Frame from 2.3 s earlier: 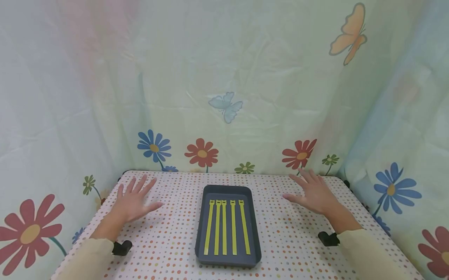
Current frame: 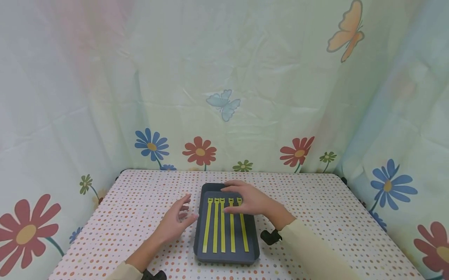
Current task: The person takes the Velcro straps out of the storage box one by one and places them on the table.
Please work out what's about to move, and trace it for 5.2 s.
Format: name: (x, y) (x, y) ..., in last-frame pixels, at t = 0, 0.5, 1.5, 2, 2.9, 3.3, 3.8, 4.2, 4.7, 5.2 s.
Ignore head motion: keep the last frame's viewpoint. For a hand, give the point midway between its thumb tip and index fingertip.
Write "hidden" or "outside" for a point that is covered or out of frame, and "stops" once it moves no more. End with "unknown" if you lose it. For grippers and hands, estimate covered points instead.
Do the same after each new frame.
left hand: (203, 204) (208, 210) (209, 214) stops
right hand: (232, 201) (226, 210) (219, 218) (217, 220) (216, 222) stops

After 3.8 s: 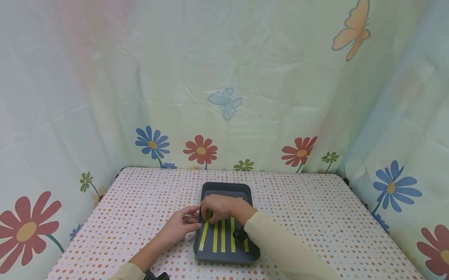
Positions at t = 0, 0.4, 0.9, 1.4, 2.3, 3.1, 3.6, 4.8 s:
yellow Velcro strap: (206, 224) (206, 224) (206, 224) (206, 223) (206, 223) (213, 217) (225, 213) (244, 206)
right hand: (217, 222) (217, 223) (216, 223) (217, 224) (217, 223) (223, 219) (232, 214) (251, 204)

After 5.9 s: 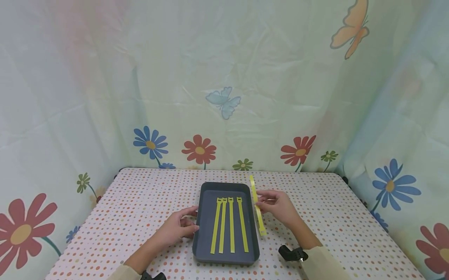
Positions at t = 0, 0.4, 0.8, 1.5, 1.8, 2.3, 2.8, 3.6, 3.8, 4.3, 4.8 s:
yellow Velcro strap: (257, 205) (261, 208) (264, 212) (266, 215) (267, 215) (267, 216) stops
right hand: (265, 198) (270, 200) (274, 204) (276, 207) (276, 207) stops

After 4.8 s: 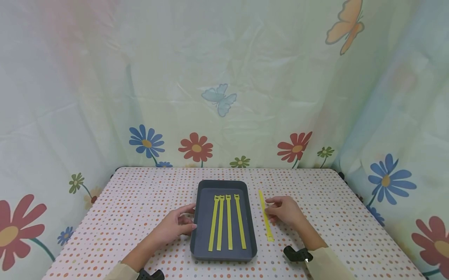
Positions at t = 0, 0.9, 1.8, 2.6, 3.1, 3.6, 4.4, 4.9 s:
right hand: (276, 207) (261, 197) (239, 204) (228, 205) (224, 206) (223, 211) (220, 215) (219, 215)

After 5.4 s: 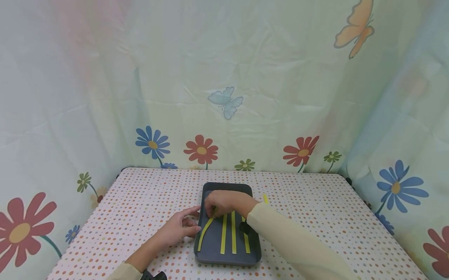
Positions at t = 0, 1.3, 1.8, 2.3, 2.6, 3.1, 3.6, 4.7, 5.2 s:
yellow Velcro strap: (211, 220) (218, 216) (225, 215) (225, 212) (226, 210) (231, 204) (236, 203) (249, 199) (255, 200)
right hand: (221, 218) (228, 217) (233, 214) (237, 213) (238, 211) (242, 205) (246, 201) (259, 198) (265, 200)

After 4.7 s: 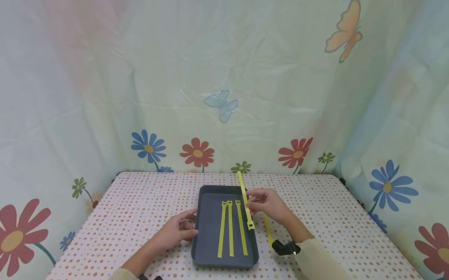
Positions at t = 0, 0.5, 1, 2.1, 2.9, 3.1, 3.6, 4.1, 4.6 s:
yellow Velcro strap: (246, 201) (252, 202) (258, 206) (272, 213) (274, 216) (274, 216) (275, 219) stops
right hand: (255, 199) (261, 201) (269, 205) (282, 211) (284, 215) (285, 216) stops

